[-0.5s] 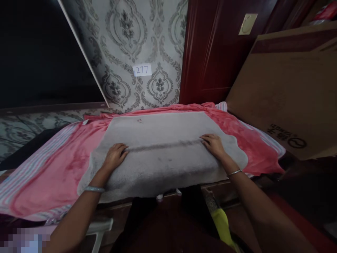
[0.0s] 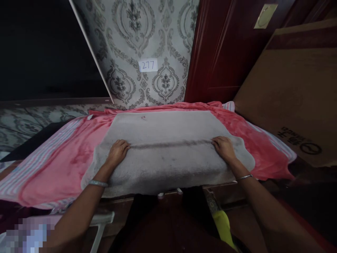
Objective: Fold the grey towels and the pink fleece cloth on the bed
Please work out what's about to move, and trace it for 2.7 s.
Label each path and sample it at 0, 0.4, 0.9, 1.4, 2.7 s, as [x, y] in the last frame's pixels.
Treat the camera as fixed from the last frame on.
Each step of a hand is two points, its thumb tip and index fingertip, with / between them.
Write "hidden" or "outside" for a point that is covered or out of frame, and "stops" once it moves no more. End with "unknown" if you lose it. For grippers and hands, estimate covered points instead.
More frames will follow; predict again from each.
grey towel: [168, 150] [167, 151] [171, 151] [167, 152] [166, 141]
left hand: [129, 147]/[130, 148] [127, 145]/[128, 148] [122, 148]/[124, 148] [118, 146]/[118, 148] [60, 102]/[61, 101]
right hand: [212, 142]/[210, 142] [214, 142]/[212, 142] [214, 144]/[212, 143] [218, 146]/[216, 146] [275, 98]/[272, 95]

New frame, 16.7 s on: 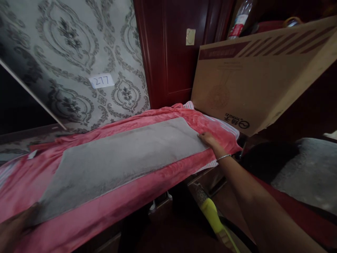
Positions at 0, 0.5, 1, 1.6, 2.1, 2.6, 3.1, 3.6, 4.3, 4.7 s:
grey towel: [134, 155] [134, 157] [137, 163] [137, 161] [138, 155] [135, 156] stops
right hand: [198, 136]/[198, 138] [199, 135]/[200, 136] [201, 140]/[203, 143] [188, 128]/[189, 131] [182, 122]/[183, 124] [165, 129]/[165, 123] [167, 128]/[169, 125] [168, 130]/[170, 127] [168, 130]/[170, 126] [151, 133]/[151, 131]

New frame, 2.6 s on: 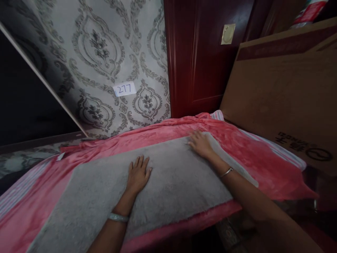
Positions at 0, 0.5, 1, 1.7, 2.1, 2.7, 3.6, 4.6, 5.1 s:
left hand: [149, 168]/[148, 159] [150, 169]/[149, 159] [141, 169]/[140, 159] [91, 168]/[85, 166] [127, 164]/[126, 156] [142, 163]/[143, 156] [141, 161]/[141, 154] [154, 162]/[155, 152] [97, 168]/[94, 162]
right hand: [189, 144]/[189, 136] [191, 143]/[193, 138] [191, 145]/[193, 140] [191, 145]/[194, 140] [172, 147]/[171, 144] [175, 146]/[175, 141] [209, 142]/[210, 136] [171, 156]/[171, 148] [171, 156]/[171, 149]

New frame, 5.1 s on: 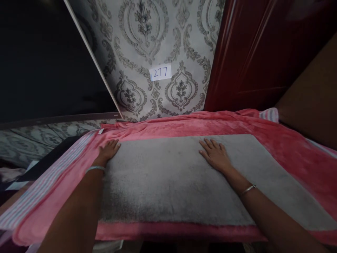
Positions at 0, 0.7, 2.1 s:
left hand: [128, 146]/[125, 140] [145, 160]/[147, 149] [143, 156]/[143, 148]
right hand: [200, 150]/[200, 142] [189, 153]/[188, 144] [249, 163]/[252, 154]

